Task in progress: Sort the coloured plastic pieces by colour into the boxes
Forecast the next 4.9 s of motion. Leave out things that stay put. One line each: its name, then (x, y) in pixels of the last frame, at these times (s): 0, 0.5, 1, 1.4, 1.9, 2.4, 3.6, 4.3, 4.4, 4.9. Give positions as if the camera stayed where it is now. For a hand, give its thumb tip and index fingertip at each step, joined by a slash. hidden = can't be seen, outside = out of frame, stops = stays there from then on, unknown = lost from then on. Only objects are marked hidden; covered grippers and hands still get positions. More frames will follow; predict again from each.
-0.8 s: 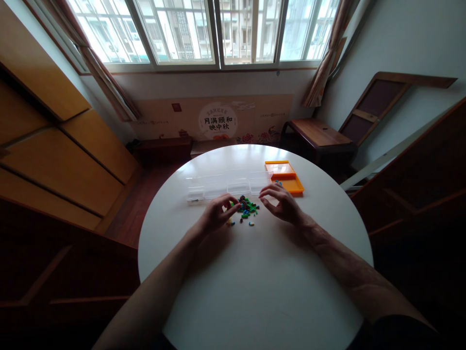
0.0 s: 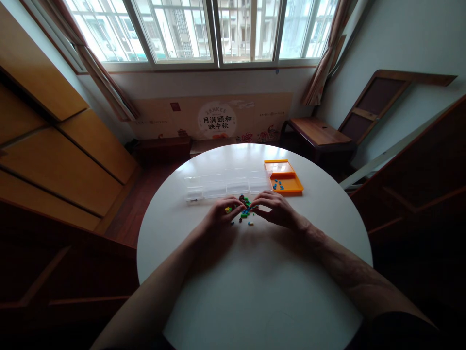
small blue plastic piece: hidden hidden hidden (242, 207) (249, 209) (257, 196) hidden hidden hidden hidden
small blue plastic piece: hidden hidden hidden hidden hidden (244, 213) (249, 210) (253, 206) (256, 198) hidden
left hand: (246, 208)/(246, 211) (231, 220)/(230, 219) (233, 219)/(233, 221) (242, 210)/(241, 210) (247, 213)/(246, 213) (244, 214)/(241, 211) (249, 210)/(246, 211) (245, 207)/(246, 210) (243, 208)/(244, 210) (240, 212)/(246, 211)
right hand: (252, 211)/(250, 211) (274, 184)/(274, 185) (269, 188)/(268, 185) (255, 208)/(253, 206) (252, 211)/(250, 211) (261, 198)/(260, 199) (251, 215)/(251, 212) (254, 208)/(254, 208) (258, 200)/(259, 200) (274, 184)/(275, 187)

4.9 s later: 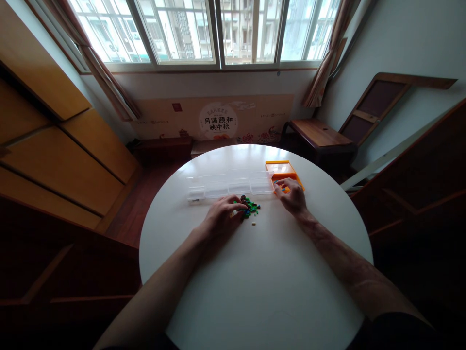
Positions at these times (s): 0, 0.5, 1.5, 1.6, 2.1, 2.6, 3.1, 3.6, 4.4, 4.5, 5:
small blue plastic piece: hidden hidden hidden hidden hidden (249, 207) (250, 209) (261, 194) hidden hidden hidden
right hand: (276, 185)/(277, 187) (275, 185)/(275, 190) (274, 186)/(273, 191) (273, 186)/(273, 192) (270, 189)/(269, 193) (251, 213)/(252, 209) (251, 212)/(253, 212) (263, 194)/(264, 196) (255, 208)/(255, 205) (254, 208)/(254, 206) (255, 208)/(252, 207)

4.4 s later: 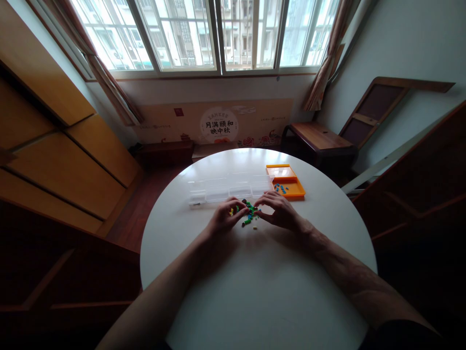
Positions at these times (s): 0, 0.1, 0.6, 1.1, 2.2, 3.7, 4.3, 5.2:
left hand: (249, 210)/(248, 211) (250, 211)/(249, 212) (250, 211)/(251, 211) (248, 220)/(250, 217) (251, 222)/(253, 220) (247, 207)/(246, 207) (246, 207)/(246, 207) (252, 212)/(252, 213)
right hand: (256, 212)/(256, 210) (256, 213)/(255, 210) (256, 212)/(253, 212) (280, 188)/(278, 187) (272, 194)/(270, 195) (267, 197)/(266, 199) (270, 197)/(267, 195) (255, 215)/(253, 213)

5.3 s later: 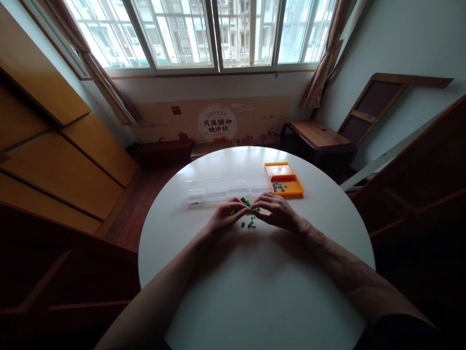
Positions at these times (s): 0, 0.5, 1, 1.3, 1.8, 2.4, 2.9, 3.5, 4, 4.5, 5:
left hand: (249, 211)/(250, 211) (242, 215)/(245, 214) (244, 216)/(245, 216) (245, 215)/(247, 215) (243, 216)/(246, 215) (243, 208)/(243, 210) (249, 213)/(245, 211) (248, 212)/(244, 210) (241, 215)/(241, 213) stops
right hand: (253, 213)/(251, 212) (277, 186)/(278, 186) (273, 189)/(273, 187) (271, 189)/(271, 188) (267, 194)/(265, 191) (255, 209)/(253, 208) (253, 214)/(253, 214) (254, 211)/(254, 212) (281, 184)/(282, 184) (272, 190)/(272, 190) (271, 191)/(271, 191)

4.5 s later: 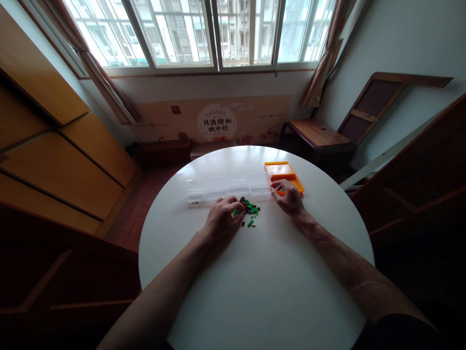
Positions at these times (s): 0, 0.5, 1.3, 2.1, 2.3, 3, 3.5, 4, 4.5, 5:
small blue plastic piece: hidden (244, 213) (249, 207) (251, 208) (255, 205) (269, 193) hidden hidden hidden hidden
small blue plastic piece: hidden hidden hidden hidden hidden hidden hidden (242, 206) (250, 209) (255, 204)
right hand: (272, 189)/(273, 189) (272, 189)/(271, 190) (252, 213)/(251, 209) (254, 211)/(253, 212) (256, 207)/(256, 209) (270, 193)/(271, 194) (280, 185)/(281, 186) (269, 193)/(267, 193) (254, 211)/(252, 210) (257, 207)/(256, 207)

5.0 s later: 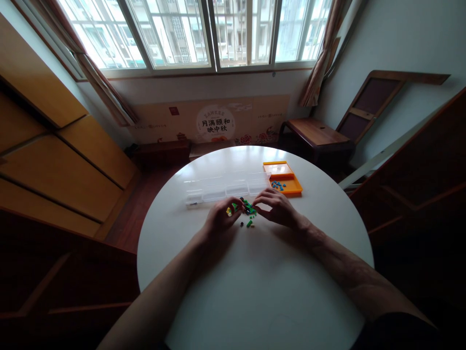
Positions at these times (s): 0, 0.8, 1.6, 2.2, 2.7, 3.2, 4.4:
left hand: (242, 210)/(242, 209) (234, 215)/(234, 214) (241, 208)/(242, 209) (246, 211)/(246, 211) (232, 210)/(233, 207) (233, 212)/(231, 212) (233, 212)/(232, 211)
right hand: (255, 207)/(254, 208) (271, 189)/(271, 189) (257, 204)/(257, 203) (252, 212)/(250, 211) (280, 185)/(279, 185) (271, 190)/(270, 190) (270, 190)/(268, 191)

